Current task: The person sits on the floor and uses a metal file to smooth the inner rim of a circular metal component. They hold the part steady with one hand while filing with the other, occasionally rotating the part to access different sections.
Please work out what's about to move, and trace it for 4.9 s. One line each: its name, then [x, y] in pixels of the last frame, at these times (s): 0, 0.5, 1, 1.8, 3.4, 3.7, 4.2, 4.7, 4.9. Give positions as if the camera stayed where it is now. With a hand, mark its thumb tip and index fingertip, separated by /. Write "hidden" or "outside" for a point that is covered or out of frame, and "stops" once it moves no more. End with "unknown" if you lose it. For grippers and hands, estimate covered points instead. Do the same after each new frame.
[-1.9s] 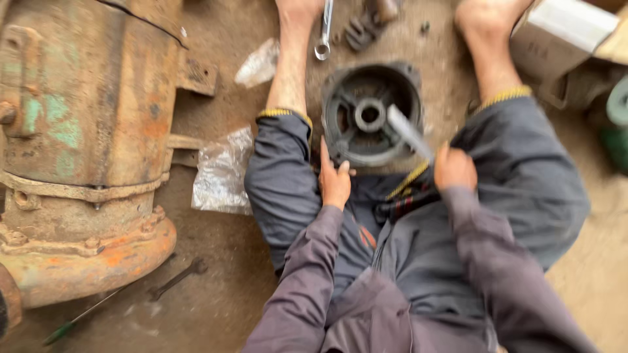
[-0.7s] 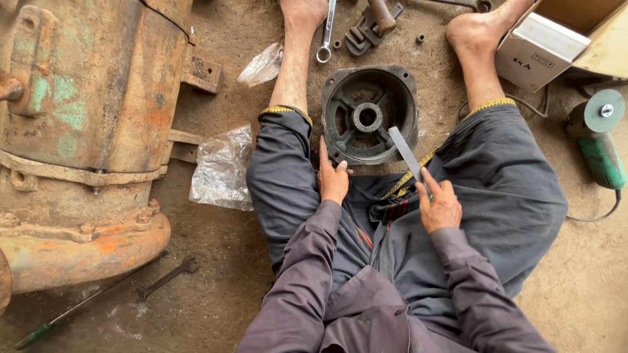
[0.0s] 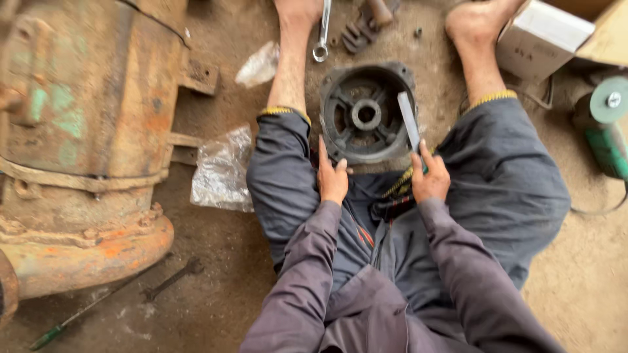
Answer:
flat metal file with green handle: [411, 130] [410, 148] [411, 143] [424, 153] [432, 138] [417, 164] [416, 149] [411, 151] [422, 117]
dark round cast metal housing: [367, 114] [368, 114] [367, 115] [364, 112] [391, 97] [379, 97] stops
left hand: [344, 163]/[319, 135] [343, 166]/[321, 138] [345, 161]/[320, 131] [343, 147]/[306, 129] outside [361, 141]/[336, 108] [345, 152]/[337, 114] stops
right hand: [414, 165]/[423, 150] [416, 166]/[423, 151] [417, 161]/[425, 146] [428, 145]/[419, 144] [428, 147]/[420, 153] [418, 189]/[405, 192] [416, 159]/[414, 168] [414, 156]/[416, 155] [416, 142]/[418, 149]

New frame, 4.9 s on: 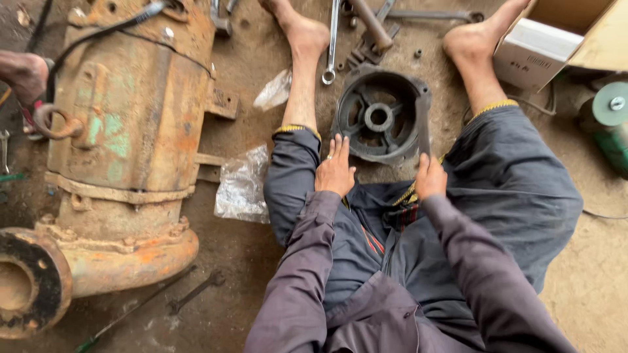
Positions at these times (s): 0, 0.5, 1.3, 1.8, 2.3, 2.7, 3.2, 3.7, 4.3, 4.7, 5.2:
flat metal file with green handle: [424, 132] [418, 149] [418, 148] [409, 173] [421, 153] [415, 160] [419, 131] [418, 136] [407, 146] [407, 152] [407, 142]
right hand: [419, 155]/[422, 163] [417, 167]/[417, 171] [416, 166]/[412, 177] [411, 174]/[410, 177] [420, 164]/[423, 166] [418, 171]/[419, 171] [417, 152]/[413, 164] [413, 164]/[413, 169] [405, 167]/[408, 174] [405, 169]/[407, 175] [402, 173]/[400, 183]

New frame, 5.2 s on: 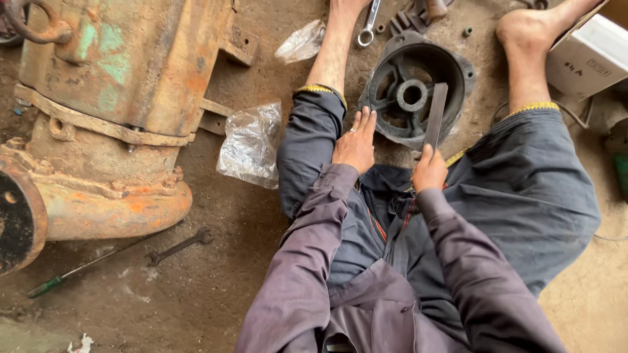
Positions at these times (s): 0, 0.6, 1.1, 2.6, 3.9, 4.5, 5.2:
flat metal file with green handle: [434, 123] [418, 141] [419, 122] [395, 123] [391, 143] [400, 152] [389, 131]
right hand: [422, 155]/[416, 165] [415, 154]/[413, 161] [410, 152]/[409, 161] [392, 152]/[396, 158] [385, 156]/[391, 160] [395, 165]/[398, 166] [391, 163]/[394, 164]

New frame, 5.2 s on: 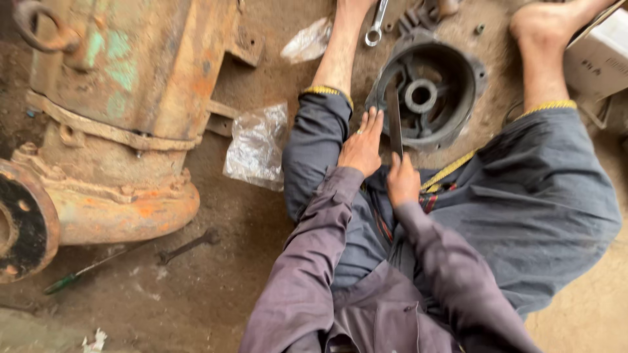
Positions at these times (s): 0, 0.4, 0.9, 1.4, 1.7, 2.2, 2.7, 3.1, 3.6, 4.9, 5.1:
flat metal file with green handle: [395, 129] [424, 149] [461, 166] [399, 193] [395, 184] [398, 177] [399, 200] [397, 188] [400, 186] [400, 192] [401, 186]
left hand: [370, 150]/[379, 110] [367, 148]/[378, 108] [393, 155]/[392, 125] [395, 220]/[393, 216] [386, 212]/[389, 209] [383, 205]/[388, 204] [381, 221]/[389, 224] [382, 209]/[393, 212] [388, 213]/[396, 215] stops
right hand: [398, 162]/[401, 163] [420, 169]/[420, 173] [452, 177]/[435, 184] [416, 200]/[425, 181] [400, 197]/[418, 165] [401, 189]/[419, 155] [406, 209]/[415, 175] [398, 196]/[413, 163] [402, 175]/[417, 155] [408, 174]/[423, 150] [407, 174]/[424, 149]

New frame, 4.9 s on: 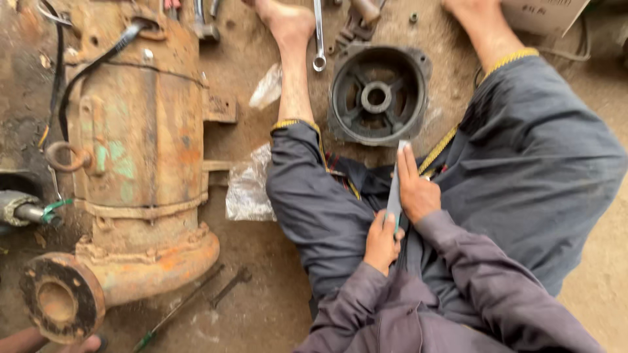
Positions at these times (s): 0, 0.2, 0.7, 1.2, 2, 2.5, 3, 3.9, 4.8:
flat metal file with green handle: [395, 189] [394, 183] [398, 180] [400, 176] [405, 176] [409, 184] [412, 169] [413, 164] [412, 160]
left hand: [390, 211]/[397, 206] [391, 212]/[399, 208] [393, 210]/[399, 207] [396, 207]/[404, 206] [401, 204]/[409, 202] [405, 204]/[413, 204] [408, 197]/[417, 200] [416, 194]/[414, 191] [407, 189]/[414, 190]
right hand: [397, 170]/[402, 143] [396, 170]/[402, 143] [408, 169]/[406, 140] [411, 171]/[409, 136] [414, 166]/[412, 135] [417, 166]/[416, 135] [421, 159]/[420, 127] [421, 150]/[421, 119] [422, 152]/[424, 118]

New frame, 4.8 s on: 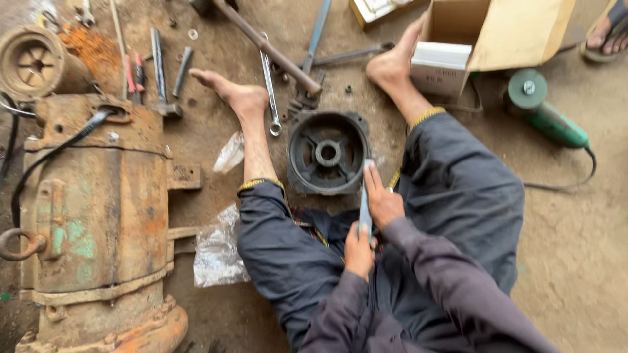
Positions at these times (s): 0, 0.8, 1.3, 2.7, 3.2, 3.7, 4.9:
right hand: [372, 196]/[368, 167] [365, 193]/[360, 166] [364, 191]/[361, 163] [355, 198]/[367, 170] [356, 190]/[368, 163] [363, 191]/[370, 163] [364, 194]/[373, 169]

